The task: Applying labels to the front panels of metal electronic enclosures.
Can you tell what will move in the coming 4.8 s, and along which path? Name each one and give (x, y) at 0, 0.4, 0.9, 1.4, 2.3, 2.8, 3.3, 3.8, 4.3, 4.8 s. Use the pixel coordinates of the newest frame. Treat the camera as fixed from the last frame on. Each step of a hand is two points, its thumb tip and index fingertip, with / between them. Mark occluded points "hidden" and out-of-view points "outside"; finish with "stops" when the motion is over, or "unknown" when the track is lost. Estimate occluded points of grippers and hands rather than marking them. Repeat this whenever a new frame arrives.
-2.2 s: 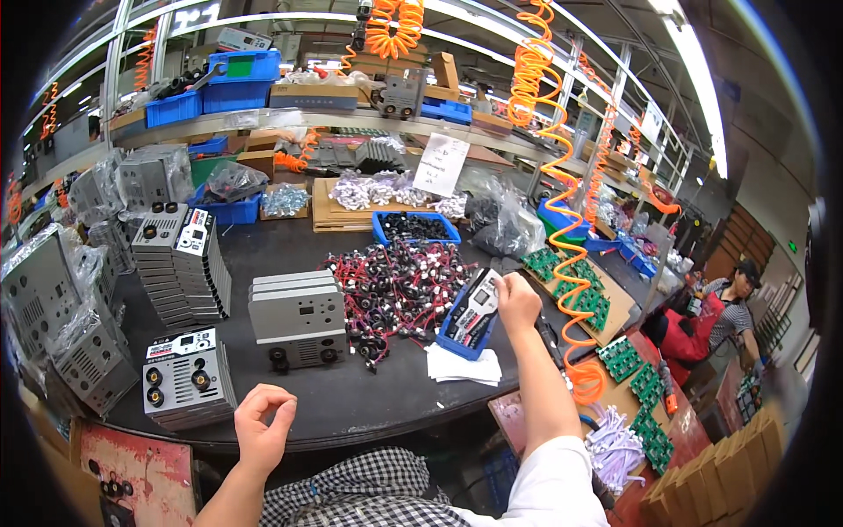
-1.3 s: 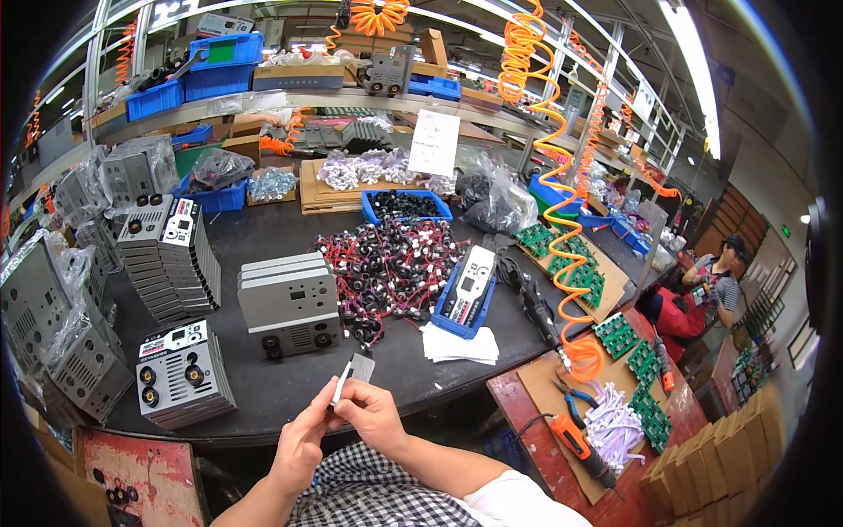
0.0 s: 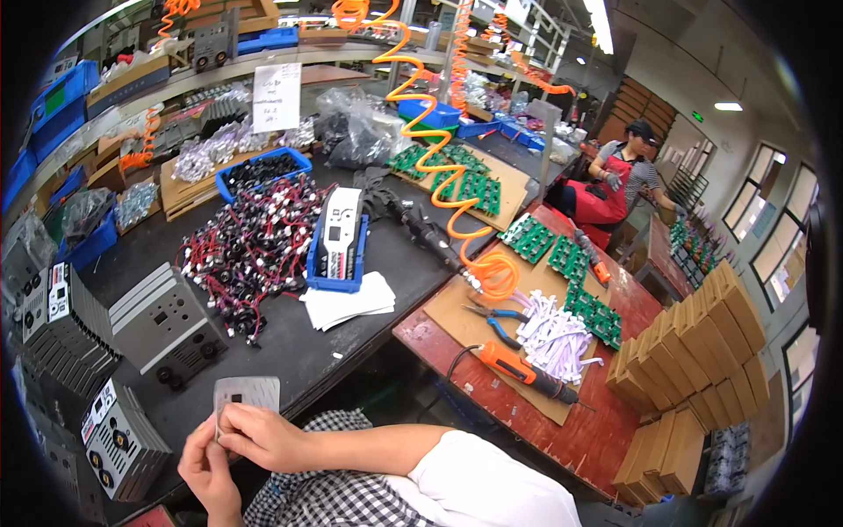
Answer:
black and white printed label: (245, 399) (167, 393) (165, 394) (186, 382) (177, 324) (177, 323) (174, 327) (175, 328) (193, 380) (86, 405)
gray metal front panel: (171, 339) (171, 339) (171, 339) (171, 339) (171, 339) (171, 339) (171, 339) (173, 340) (193, 395) (110, 434)
gray metal front panel: (148, 296) (148, 296) (148, 296) (148, 296) (148, 296) (148, 296) (148, 296) (148, 296) (148, 296) (169, 328)
white backing paper: hidden (310, 320) (349, 298) (341, 303) (341, 303) (341, 303) (341, 303) (341, 303) hidden hidden
left hand: (213, 440)/(210, 419) (132, 433)/(134, 425) (145, 449)/(150, 439) (236, 430)/(202, 421) (145, 353)/(145, 358) (144, 351)/(145, 357) (141, 354)/(143, 361) (148, 355)/(141, 368) (161, 416)/(144, 417) (89, 426)/(79, 425)
right hand: (225, 435)/(231, 430) (350, 324)/(338, 317) (392, 293)/(385, 282) (230, 412)/(233, 404) (211, 306)/(215, 303) (209, 305)/(214, 302) (205, 306)/(210, 306) (205, 310)/(217, 311) (233, 350)/(250, 348) (198, 313)/(201, 281)

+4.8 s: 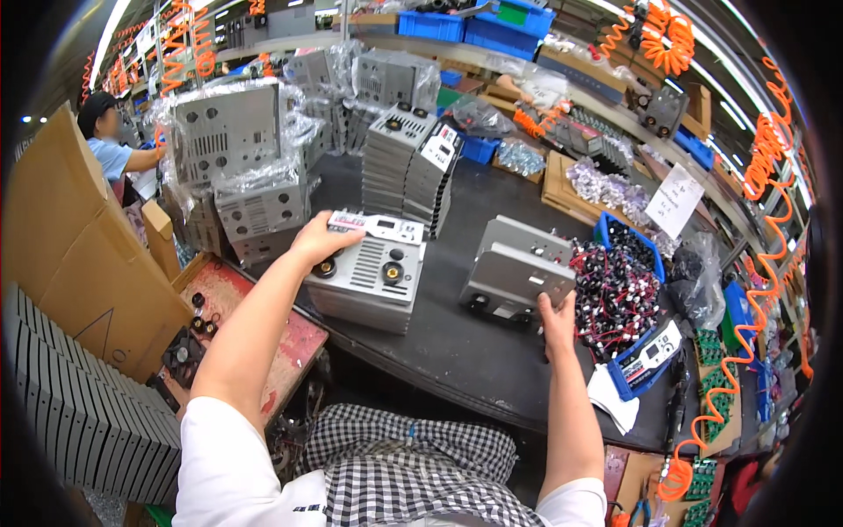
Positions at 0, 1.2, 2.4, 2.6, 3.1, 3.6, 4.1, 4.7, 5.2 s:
black and white printed label: (649, 354) (649, 354) (651, 355) (648, 355) (659, 364) (570, 405) (565, 404) (532, 392) (533, 364)
gray metal front panel: (519, 282) (541, 332) (537, 334) (536, 333) (566, 338) stops
gray metal front panel: (531, 242) (551, 289) stops
left hand: (361, 236)/(343, 221) (514, 350)/(488, 303) (500, 351)/(480, 305) (499, 351)/(478, 304) (484, 368)/(484, 341) (529, 467)/(559, 396) (518, 463)/(550, 390) (506, 371)/(509, 381) (471, 335)/(479, 344)
right hand: (539, 295)/(557, 278) (579, 348)/(577, 331) (652, 360)/(678, 344) (652, 360)/(677, 340) (667, 370)/(668, 380) (524, 423)/(536, 413) (522, 423)/(525, 424) (549, 408)/(547, 416) (621, 435)/(620, 422)

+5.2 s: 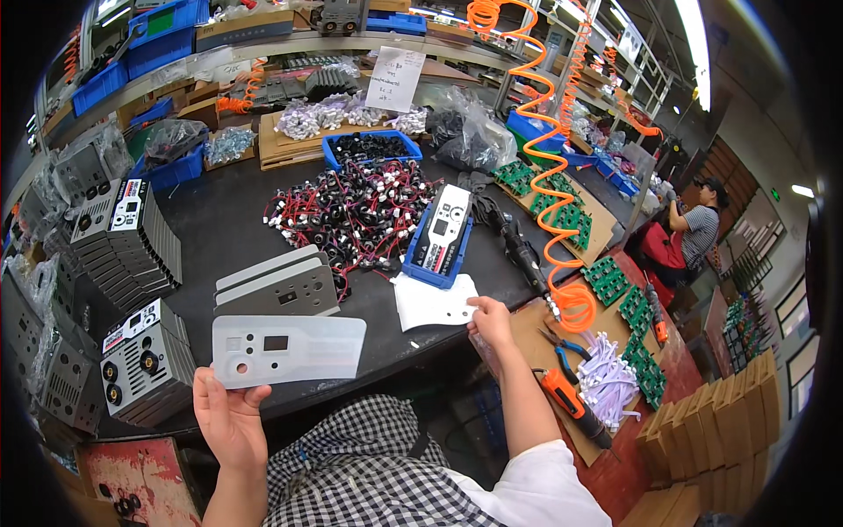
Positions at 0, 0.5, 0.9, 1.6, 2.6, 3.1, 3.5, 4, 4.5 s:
black and white printed label: (287, 349) (287, 356) (271, 365) (287, 354) (293, 305) (288, 305) (284, 306) (295, 382) (118, 309)
gray metal front panel: (279, 299) (279, 299) (279, 299) (279, 299) (279, 299) (279, 299) (273, 328) (274, 408) (126, 347)
left hand: (206, 374)/(221, 375) (215, 407)/(231, 399) (283, 445)/(262, 431) (239, 367)/(235, 361) (243, 331)/(240, 343) (241, 330)/(236, 346) (241, 329)/(233, 349) (227, 394)/(223, 386) (106, 326)/(89, 323)
right hand: (478, 312)/(467, 302) (477, 296)/(468, 287) (410, 333)/(415, 322) (350, 352)/(356, 352) (342, 292)/(349, 292) (338, 293)/(346, 294) (334, 293)/(344, 299) (345, 386)/(369, 384) (426, 247)/(435, 219)

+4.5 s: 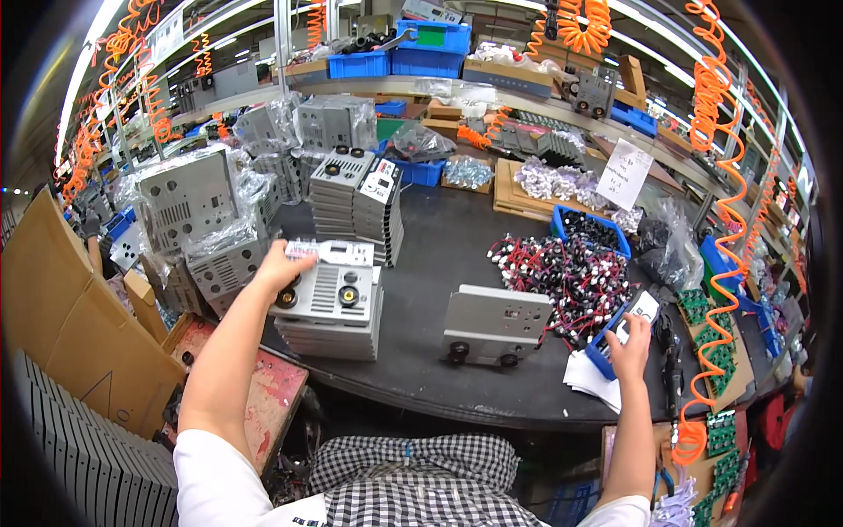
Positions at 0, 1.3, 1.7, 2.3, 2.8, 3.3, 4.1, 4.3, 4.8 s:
black and white printed label: (329, 252) (341, 266) stops
black and white printed label: (632, 320) (524, 387) (520, 385) (526, 394) (534, 408) (458, 336) (488, 373) (477, 351) (485, 362)
white backing paper: hidden hidden hidden hidden hidden (572, 384) (602, 379) stops
left hand: (314, 258)/(292, 244) (499, 454)/(516, 379) (481, 454)/(506, 380) (484, 410)/(498, 385) (517, 437)/(528, 412) (404, 324)/(412, 319) (472, 398)/(459, 388) (470, 407)/(470, 409) (434, 353)/(427, 333)
right hand: (612, 338)/(628, 318) (481, 417)/(488, 403) (479, 412)/(483, 411) (482, 408)/(489, 409) (526, 420)/(531, 431) (598, 403)/(596, 388) (590, 389)/(599, 381) (486, 424)/(488, 408) (532, 389)/(534, 389)

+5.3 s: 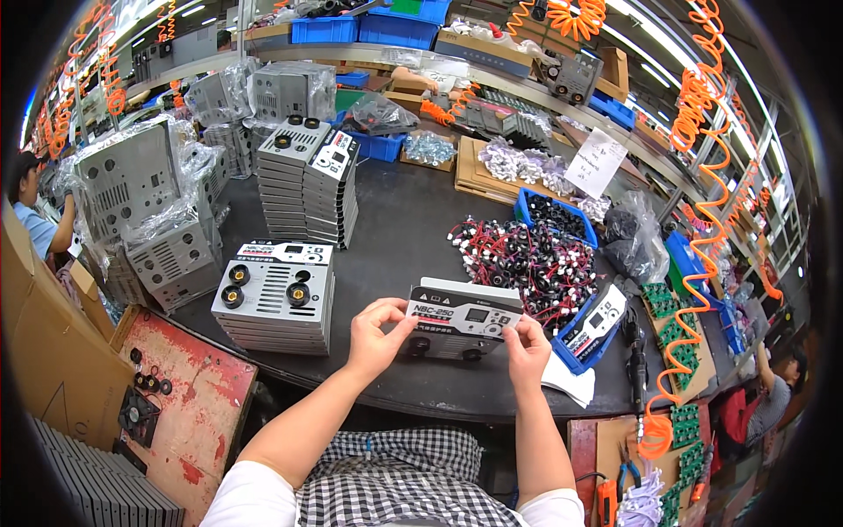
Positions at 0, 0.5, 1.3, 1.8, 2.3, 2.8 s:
black and white printed label: (465, 314) (465, 312) (459, 310) (461, 309) (435, 313) (287, 241)
gray metal front panel: (461, 323) (461, 323) (461, 323) (461, 323) (399, 359) (278, 276)
left hand: (412, 320)/(405, 325) (414, 318)/(407, 324) (412, 316)/(401, 323) (416, 312)/(401, 321) (373, 297)/(354, 289) (263, 282)/(253, 245)
right hand: (504, 330)/(510, 330) (505, 324)/(510, 328) (502, 320)/(505, 324) (504, 317)/(510, 327) (483, 324)/(501, 323) (331, 234)/(342, 235)

